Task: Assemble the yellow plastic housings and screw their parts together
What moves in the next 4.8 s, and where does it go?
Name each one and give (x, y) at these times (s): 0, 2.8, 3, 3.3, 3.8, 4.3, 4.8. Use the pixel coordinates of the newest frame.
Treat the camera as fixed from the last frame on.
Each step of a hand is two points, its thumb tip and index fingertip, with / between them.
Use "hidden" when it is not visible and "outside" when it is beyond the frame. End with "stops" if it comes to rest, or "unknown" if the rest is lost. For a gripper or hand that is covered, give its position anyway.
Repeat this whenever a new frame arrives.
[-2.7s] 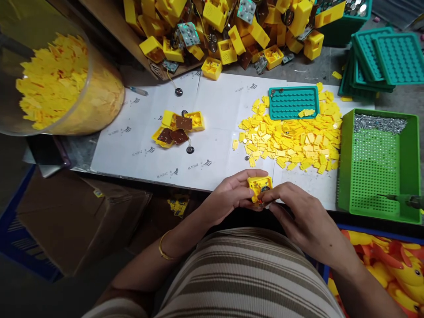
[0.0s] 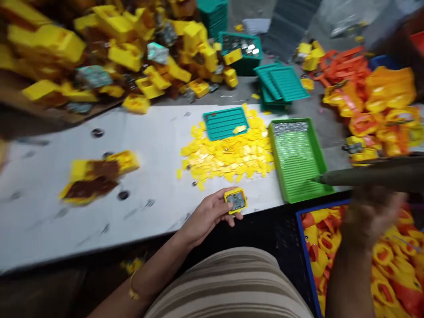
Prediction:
yellow plastic housing: (235, 201) (268, 193) (272, 196) (259, 201) (210, 227) (181, 228) (180, 220)
small grey-green circuit board: (236, 201) (269, 193) (272, 196) (259, 203) hidden hidden hidden
electric screwdriver: (381, 175) (350, 190) (344, 189) (339, 188) (329, 189) stops
left hand: (238, 203)/(241, 192) (273, 195)/(276, 196) (274, 198)/(275, 199) (252, 190)/(264, 192) (209, 237)/(217, 208) (182, 238)/(188, 210) (183, 223)/(190, 201)
right hand: (348, 184)/(338, 167) (315, 182)/(301, 194) unknown

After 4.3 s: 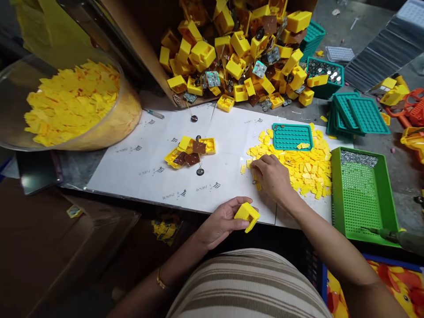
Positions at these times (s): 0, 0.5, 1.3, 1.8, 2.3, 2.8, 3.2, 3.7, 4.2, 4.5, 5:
yellow plastic housing: (246, 216) (245, 209) (250, 190) (238, 194) (243, 194) (248, 197) (243, 190) (253, 191) (253, 191) (257, 190) (253, 189)
left hand: (251, 226)/(251, 203) (252, 213)/(251, 196) (256, 197)/(252, 183) (239, 196)/(239, 186) (244, 196)/(245, 185) (252, 206)/(251, 190) (246, 189)/(245, 182) (255, 190)/(254, 182) (255, 190)/(255, 182) (256, 188)/(259, 182) (259, 190)/(258, 180)
right hand: (256, 167)/(252, 169) (255, 183)/(254, 187) (259, 192)/(258, 195) (252, 184)/(252, 186) (254, 192)/(249, 190) (250, 202)/(254, 191) (292, 162)/(287, 161) (293, 165)/(289, 163) (292, 163)/(289, 161) (270, 188)/(267, 186) (262, 187)/(264, 193)

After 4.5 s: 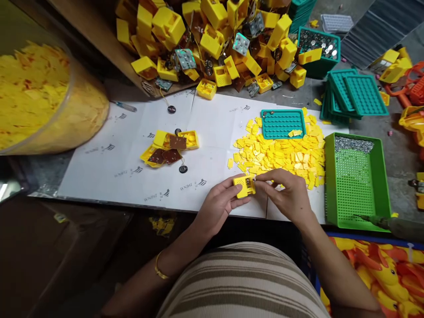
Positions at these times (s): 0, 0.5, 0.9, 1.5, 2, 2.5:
yellow plastic housing: (244, 185) (240, 185) (242, 186) (245, 198) (234, 181) (233, 194)
left hand: (243, 184)/(247, 176) (245, 186)/(246, 175) (248, 191)/(247, 176) (246, 196)/(252, 185) (232, 181)/(238, 172) (230, 194)/(237, 186)
right hand: (258, 183)/(255, 182) (250, 183)/(253, 188) (250, 189)/(254, 192) (248, 196)/(248, 190) (293, 187)/(288, 183) (261, 235)/(255, 220)

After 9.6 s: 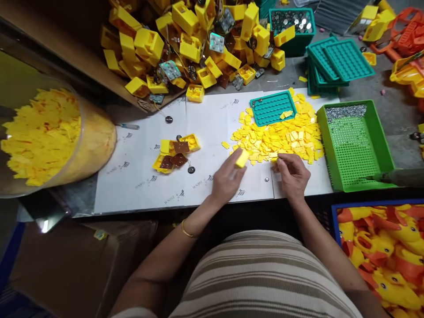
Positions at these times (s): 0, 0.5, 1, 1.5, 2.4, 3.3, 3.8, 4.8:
yellow plastic housing: (242, 159) (253, 171) (250, 170) (246, 165) (258, 181) (257, 185) (256, 181) (242, 184)
silver button battery: hidden (277, 165) (290, 164) (290, 164) hidden hidden hidden hidden
left hand: (246, 169)/(244, 152) (247, 168)/(250, 159) (253, 183)/(258, 170) (249, 176)/(245, 160) (254, 178)/(258, 170) (252, 181)/(257, 172) (252, 177)/(256, 170) (239, 181)/(242, 175)
right hand: (279, 161)/(279, 156) (279, 169)/(279, 164) (291, 167)/(293, 163) (290, 167)/(291, 163) (275, 180)/(270, 177) (274, 178)/(270, 176) (279, 176)/(274, 174) (258, 170)/(254, 169)

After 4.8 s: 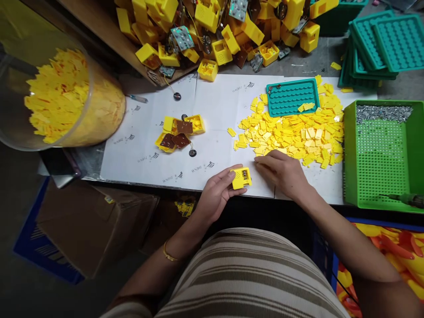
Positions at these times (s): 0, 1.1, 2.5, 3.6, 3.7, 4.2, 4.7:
yellow plastic housing: (241, 178) (259, 176) (265, 186) (267, 178) (266, 177) (278, 181) (326, 206)
small flat yellow cover: hidden hidden hidden (292, 146) (290, 146) (323, 159) (308, 164)
left hand: (237, 173)/(243, 167) (255, 168)/(261, 163) (267, 185)/(272, 174) (270, 181)/(261, 166) (272, 180)/(265, 162) (285, 186)/(279, 167) (337, 221)/(326, 191)
right hand: (261, 165)/(257, 163) (272, 174)/(269, 173) (267, 188)/(266, 176) (292, 151)/(287, 151) (292, 151)/(289, 153) (332, 164)/(319, 149) outside/(417, 302)

